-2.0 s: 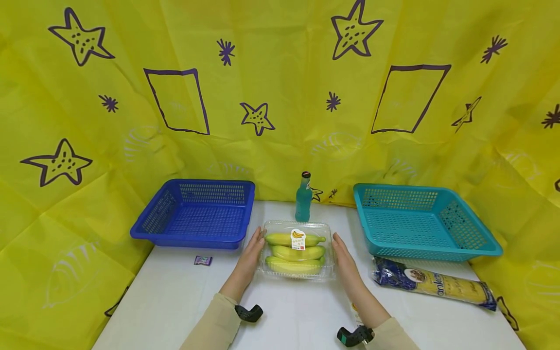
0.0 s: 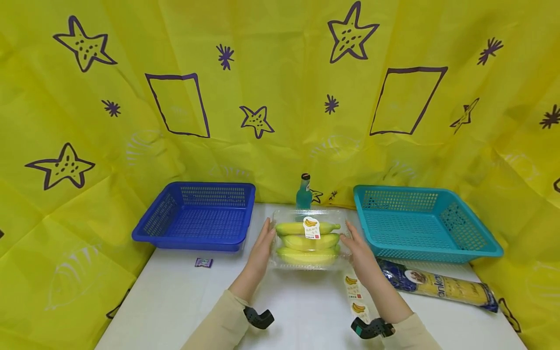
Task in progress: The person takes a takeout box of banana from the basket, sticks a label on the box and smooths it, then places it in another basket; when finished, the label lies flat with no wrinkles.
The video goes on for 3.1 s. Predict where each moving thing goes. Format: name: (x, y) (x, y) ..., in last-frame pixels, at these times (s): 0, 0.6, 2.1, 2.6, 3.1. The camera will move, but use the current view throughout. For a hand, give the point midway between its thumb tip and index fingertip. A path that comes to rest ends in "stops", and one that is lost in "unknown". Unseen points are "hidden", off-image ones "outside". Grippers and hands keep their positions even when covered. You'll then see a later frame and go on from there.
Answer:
clear plastic box of bananas: (307, 239) (337, 225) (406, 207) (412, 216) (410, 223)
left hand: (275, 223) (300, 208) (379, 213) (388, 218) (390, 220)
right hand: (350, 228) (381, 210) (454, 199) unknown

